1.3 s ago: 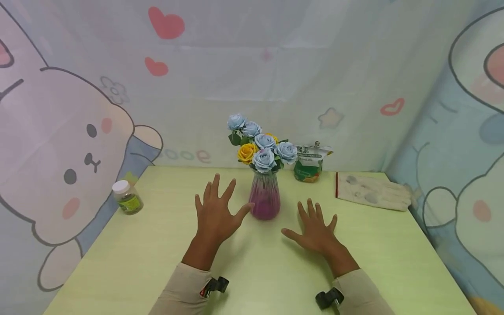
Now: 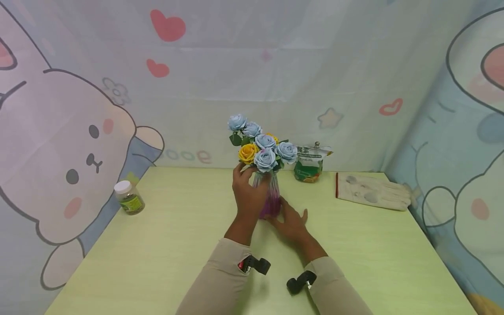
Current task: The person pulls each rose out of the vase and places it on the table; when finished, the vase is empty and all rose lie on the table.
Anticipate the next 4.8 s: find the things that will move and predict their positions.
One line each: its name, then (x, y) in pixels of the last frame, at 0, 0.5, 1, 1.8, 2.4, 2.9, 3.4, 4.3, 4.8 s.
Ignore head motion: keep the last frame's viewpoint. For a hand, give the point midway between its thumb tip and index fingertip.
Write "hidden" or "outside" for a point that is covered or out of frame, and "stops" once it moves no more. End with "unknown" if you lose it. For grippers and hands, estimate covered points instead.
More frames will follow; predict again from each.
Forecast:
light blue rose: (265, 159) (257, 155) (243, 147) (266, 159) (258, 154) (255, 147) (246, 141) (188, 143) (154, 159)
left hand: (263, 169) (257, 164) (250, 156) (258, 166) (256, 164) (259, 164) (260, 165) (233, 156) (203, 158)

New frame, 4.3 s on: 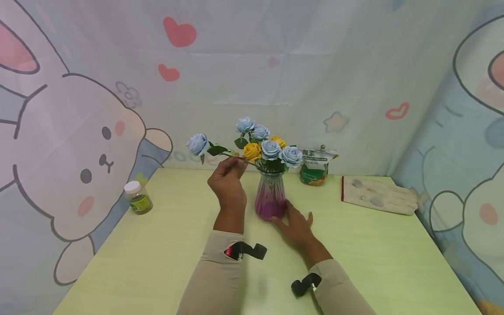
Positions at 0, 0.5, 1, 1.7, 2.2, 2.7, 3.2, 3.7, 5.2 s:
light blue rose: (198, 144) (164, 160) (182, 160) (217, 167) (236, 172) (244, 177) stops
yellow rose: (252, 151) (252, 151) (252, 151) (252, 151) (252, 151) (252, 151) (252, 151) (252, 151) (244, 143)
left hand: (240, 158) (212, 159) (218, 170) (233, 193) (240, 200) (244, 203) (244, 203) (247, 184) (249, 152)

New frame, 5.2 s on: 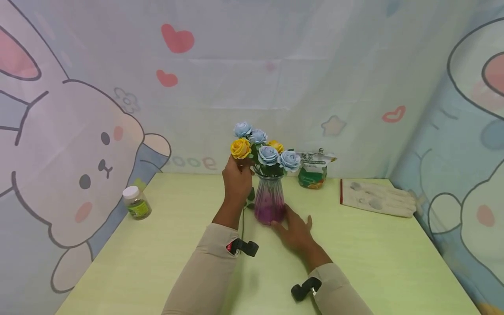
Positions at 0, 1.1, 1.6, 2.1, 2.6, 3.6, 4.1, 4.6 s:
yellow rose: (241, 149) (227, 136) (211, 132) (182, 139) (172, 154) (221, 171) (225, 175) (228, 181)
left hand: (247, 157) (251, 163) (245, 155) (225, 152) (210, 160) (228, 197) (230, 202) (231, 205)

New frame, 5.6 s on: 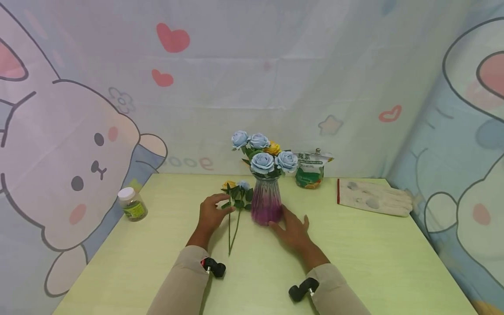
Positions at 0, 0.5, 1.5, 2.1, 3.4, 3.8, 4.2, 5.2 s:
light blue rose: (262, 163) (262, 163) (262, 163) (259, 161) (237, 142) (221, 137) (196, 132) (154, 150)
left hand: (232, 198) (242, 183) (257, 173) (258, 169) (250, 163) (249, 160) (232, 151) (196, 158)

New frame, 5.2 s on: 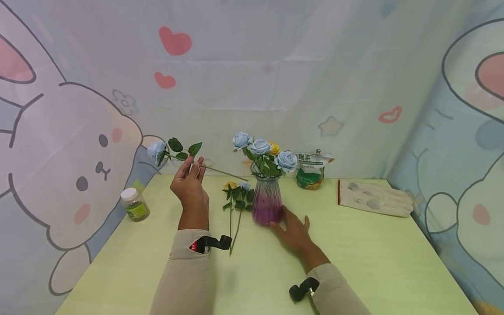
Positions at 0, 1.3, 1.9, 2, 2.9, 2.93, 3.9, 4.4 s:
light blue rose: (157, 151) (219, 183) (221, 187) stops
left hand: (197, 158) (222, 204) (223, 205) (224, 206) (227, 195) (228, 194) (246, 168) (252, 160)

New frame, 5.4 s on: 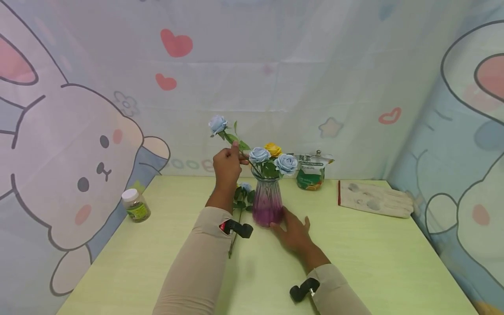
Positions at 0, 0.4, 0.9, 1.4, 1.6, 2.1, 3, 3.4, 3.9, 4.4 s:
light blue rose: (218, 124) (216, 118) (188, 124) (155, 142) (175, 147) (200, 164) (207, 186) (207, 188) stops
left hand: (239, 149) (244, 151) (228, 148) (201, 156) (207, 167) (211, 192) (213, 209) unknown

